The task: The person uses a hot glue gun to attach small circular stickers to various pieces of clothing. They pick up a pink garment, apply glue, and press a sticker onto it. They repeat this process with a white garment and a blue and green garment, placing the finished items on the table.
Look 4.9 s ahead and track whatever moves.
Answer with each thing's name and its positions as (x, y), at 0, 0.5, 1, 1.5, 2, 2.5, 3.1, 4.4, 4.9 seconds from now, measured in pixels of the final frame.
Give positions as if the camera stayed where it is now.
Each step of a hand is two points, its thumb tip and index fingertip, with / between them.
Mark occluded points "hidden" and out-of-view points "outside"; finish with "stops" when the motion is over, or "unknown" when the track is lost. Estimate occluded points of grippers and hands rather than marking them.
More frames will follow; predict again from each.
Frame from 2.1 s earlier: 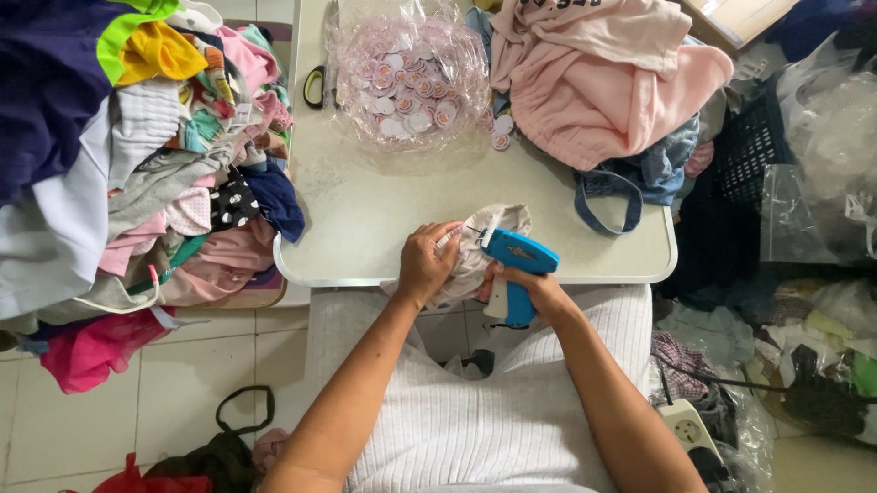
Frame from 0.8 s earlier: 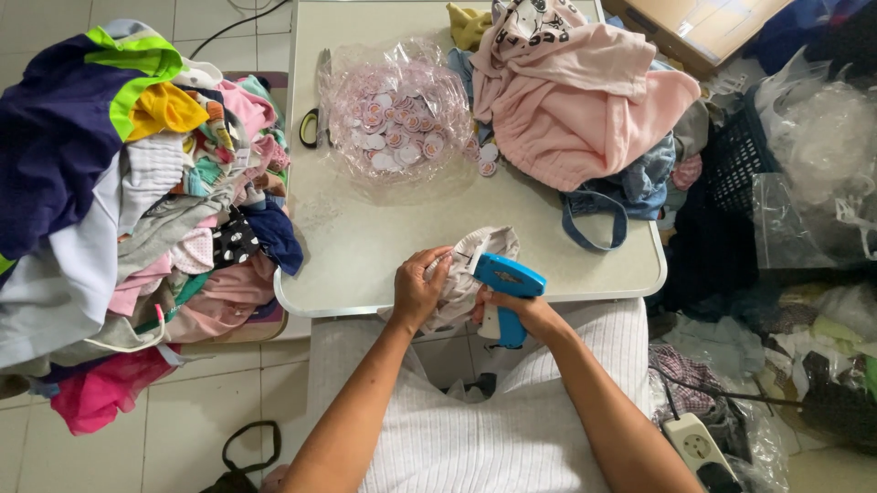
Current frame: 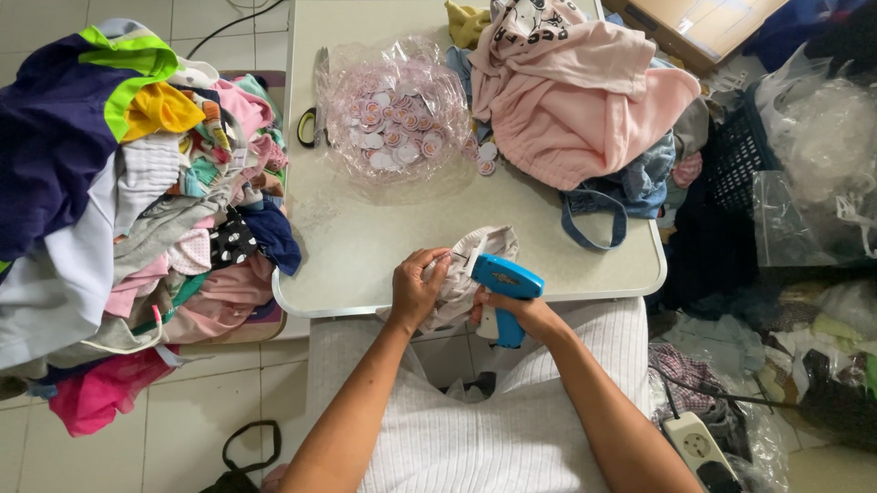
blue tagging gun: (507, 285) (507, 286) (507, 285) (507, 286) (507, 285) (506, 287) (506, 287) (492, 318) (494, 323)
left hand: (448, 258)/(453, 252) (444, 259)/(450, 250) (444, 259)/(451, 250) (444, 258)/(450, 251) (444, 260)/(450, 252) (445, 260)/(451, 251) (446, 260)/(451, 252) (451, 272)/(458, 258) (450, 276)/(458, 269)
right hand: (472, 298)/(470, 307) (472, 300)/(471, 308) (470, 303)/(468, 307) (471, 301)/(468, 308) (469, 302)/(467, 308) (472, 303)/(469, 310) (471, 302)/(468, 310) (475, 311)/(480, 292) (477, 311)/(488, 293)

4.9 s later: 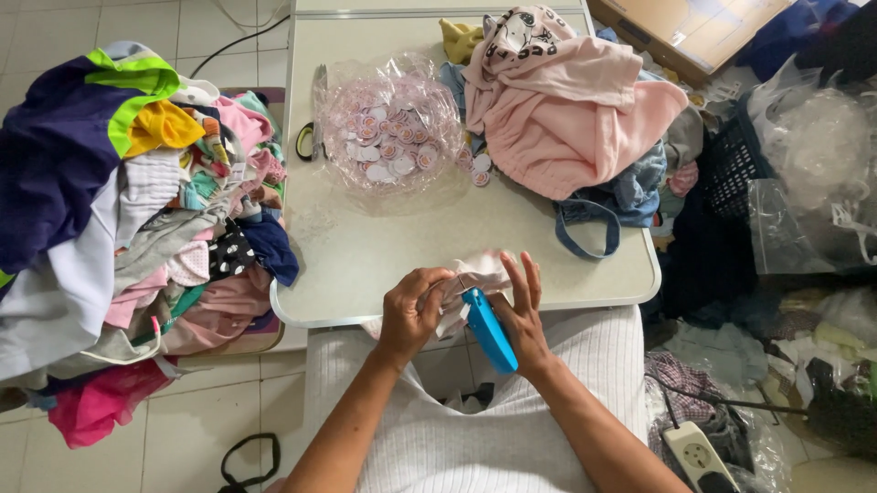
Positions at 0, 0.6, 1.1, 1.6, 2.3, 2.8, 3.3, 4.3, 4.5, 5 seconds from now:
blue tagging gun: (489, 330) (493, 331) (486, 328) (492, 334) (484, 338) (493, 348) (487, 332) (509, 315) stops
white garment with pink dots: (459, 283) (461, 285) (466, 278) (468, 278) (463, 282) (464, 287) (469, 280) (476, 271) stops
left hand: (445, 284)/(452, 277) (450, 296)/(462, 294) (440, 294)/(454, 285) (442, 301)/(465, 298) (438, 296)/(446, 298) (456, 320)/(456, 320) (459, 312)/(454, 297) (464, 293)/(467, 281) (462, 297)/(467, 285) (456, 300)/(462, 289)
right hand: (472, 319)/(482, 300) (471, 325)/(481, 308) (464, 325)/(473, 305) (469, 329)/(475, 307) (462, 333)/(462, 313) (466, 343)/(468, 321) (466, 329)/(471, 308) (464, 325)/(481, 332) (454, 328)/(465, 323) (458, 329)/(462, 324)

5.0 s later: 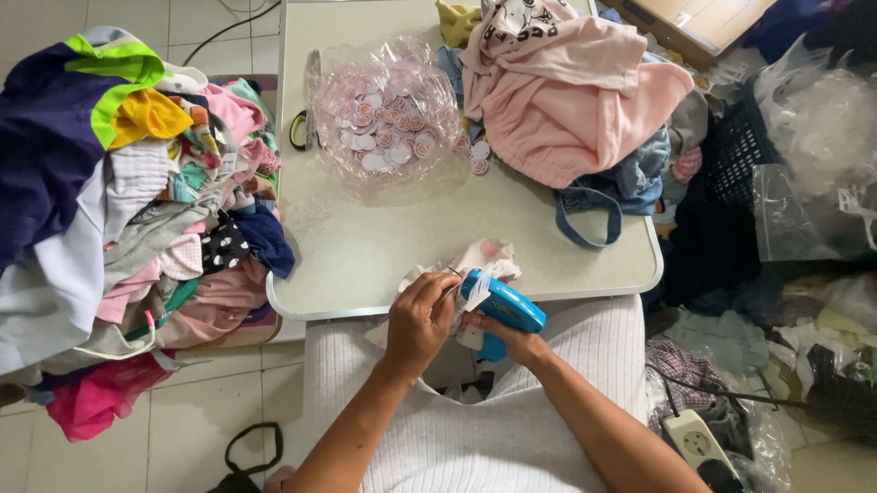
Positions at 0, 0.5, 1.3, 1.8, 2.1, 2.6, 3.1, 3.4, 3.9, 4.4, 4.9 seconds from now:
blue tagging gun: (504, 305) (505, 304) (499, 306) (488, 306) (496, 308) (517, 278) (505, 283) (503, 285) (510, 281) stops
white garment with pink dots: (469, 264) (464, 264) (474, 265) (473, 266) (426, 281) (446, 281) (443, 274) stops
left hand: (453, 292)/(459, 280) (452, 289)/(459, 279) (452, 285)/(448, 275) (436, 280)/(438, 277) (376, 259)/(376, 257) (421, 275)/(417, 269) (455, 299)/(456, 290) (459, 300)/(463, 293) (457, 303)/(466, 294) (463, 306)/(459, 303) (458, 301)/(448, 314)
right hand: (456, 321)/(459, 316) (469, 319)/(470, 323) (464, 315)/(464, 322) (454, 316)/(462, 324) (461, 322)/(464, 327) (480, 277)/(484, 264) (456, 304)/(464, 292) (455, 304)/(461, 292) (462, 294)/(470, 280) (465, 302)/(472, 284) (472, 286)/(481, 261)

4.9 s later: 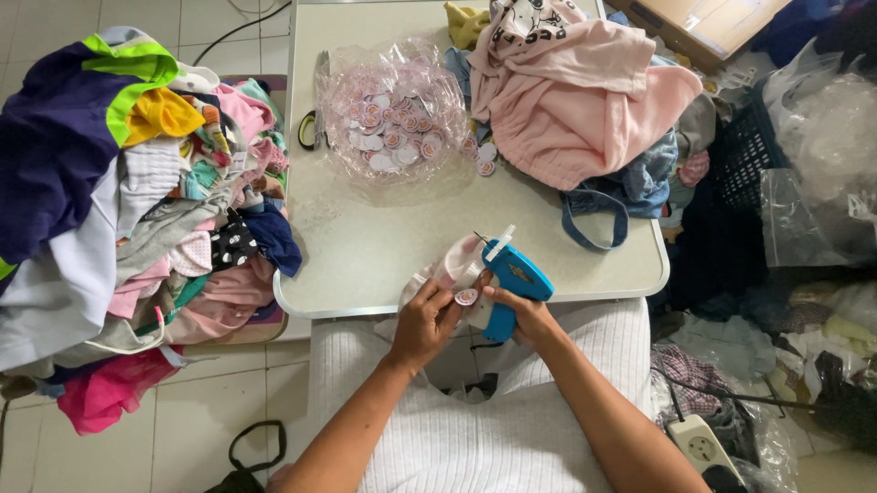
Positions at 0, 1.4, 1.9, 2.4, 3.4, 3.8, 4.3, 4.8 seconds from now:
blue tagging gun: (514, 279) (512, 279) (512, 279) (510, 279) (576, 264) (592, 258) (587, 261) (577, 263)
white garment with pink dots: (449, 270) (460, 266) (460, 268) (460, 273) (454, 279) (465, 270) (478, 254) (473, 261)
small round pink-printed tag: (466, 296) (460, 293) (455, 290) (449, 285) (342, 252) (366, 231) (411, 259) (403, 294)
left hand: (463, 301)/(452, 313) (457, 295)/(452, 293) (456, 293)/(451, 290) (444, 287)/(444, 293) (346, 253)/(366, 258) (368, 233)/(387, 235) (412, 268)/(417, 255) (424, 303)/(416, 289)
right hand: (476, 286)/(486, 262) (476, 289)/(489, 262) (475, 289)/(486, 262) (479, 290)/(487, 265) (565, 257)/(552, 248) (587, 248)/(577, 242) (547, 254)/(554, 246) (543, 254)/(543, 246)

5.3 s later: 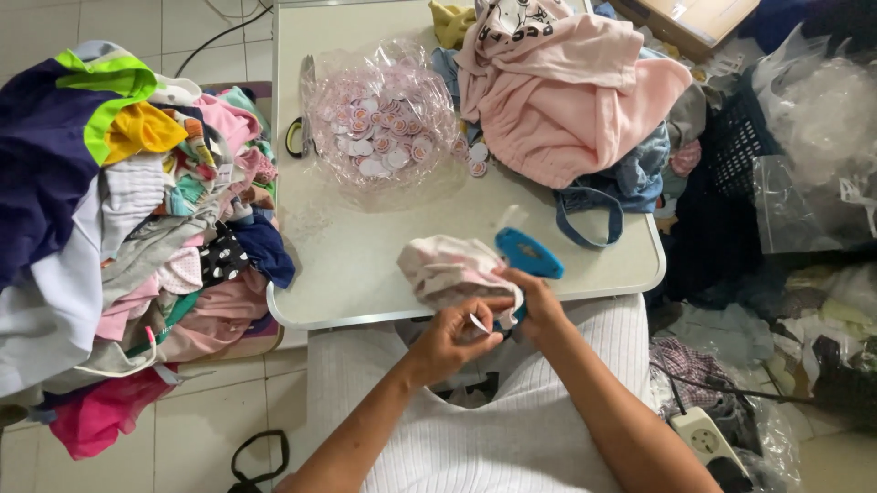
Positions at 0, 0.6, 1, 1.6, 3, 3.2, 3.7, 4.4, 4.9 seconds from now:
blue tagging gun: (526, 259) (646, 106) (629, 172) (523, 246) (516, 246) (502, 274) hidden hidden (526, 251)
white garment with pink dots: (456, 273) (568, 74) stops
small round pink-printed tag: (480, 323) (484, 152) hidden hidden hidden hidden hidden hidden hidden
navy garment with lime green trim: (53, 149) (53, 149) (53, 149) (53, 149) outside (210, 386) (491, 303) (511, 275) (466, 262)
left hand: (507, 339)/(492, 336) (501, 155)/(496, 147) (483, 195)/(479, 178) (446, 270)/(448, 259) outside (171, 436)/(170, 474) (451, 346)/(424, 298) (492, 332)/(459, 244) (469, 305)/(438, 228)
right hand: (501, 265)/(493, 272) (601, 110)/(618, 113) (588, 157)/(603, 155) (512, 243)/(492, 254) (504, 245)/(487, 251) (491, 287)/(472, 289) (502, 305)/(482, 290) (498, 268)/(489, 249) (494, 265)/(496, 244)

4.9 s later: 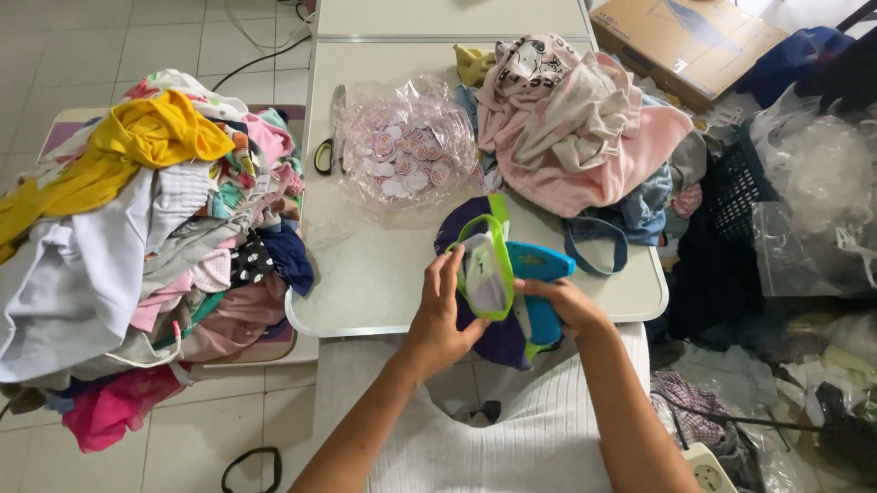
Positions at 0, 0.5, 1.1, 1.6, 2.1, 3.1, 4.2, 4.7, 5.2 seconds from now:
blue tagging gun: (540, 274) (531, 289) (530, 274) (504, 279) (553, 258) (551, 224) (540, 265) (545, 268) (534, 267)
navy garment with lime green trim: (482, 281) (484, 288) (471, 294) (469, 292) (488, 293) (498, 280) (497, 287) stops
left hand: (486, 319)/(461, 245) (480, 292)/(474, 212) (444, 291)/(442, 283) (439, 291)/(438, 289) (450, 296)/(449, 280) (435, 286)/(422, 302) (433, 268)/(435, 265) (437, 261)/(438, 287) (436, 259)/(438, 275)
right hand: (509, 284)/(511, 266) (492, 331)/(495, 275) (494, 305)/(514, 296) (506, 307)/(516, 277) (534, 283)/(557, 259) (518, 242)/(531, 235) (524, 258)/(515, 261) (528, 263)/(518, 263) (521, 263)/(508, 266)

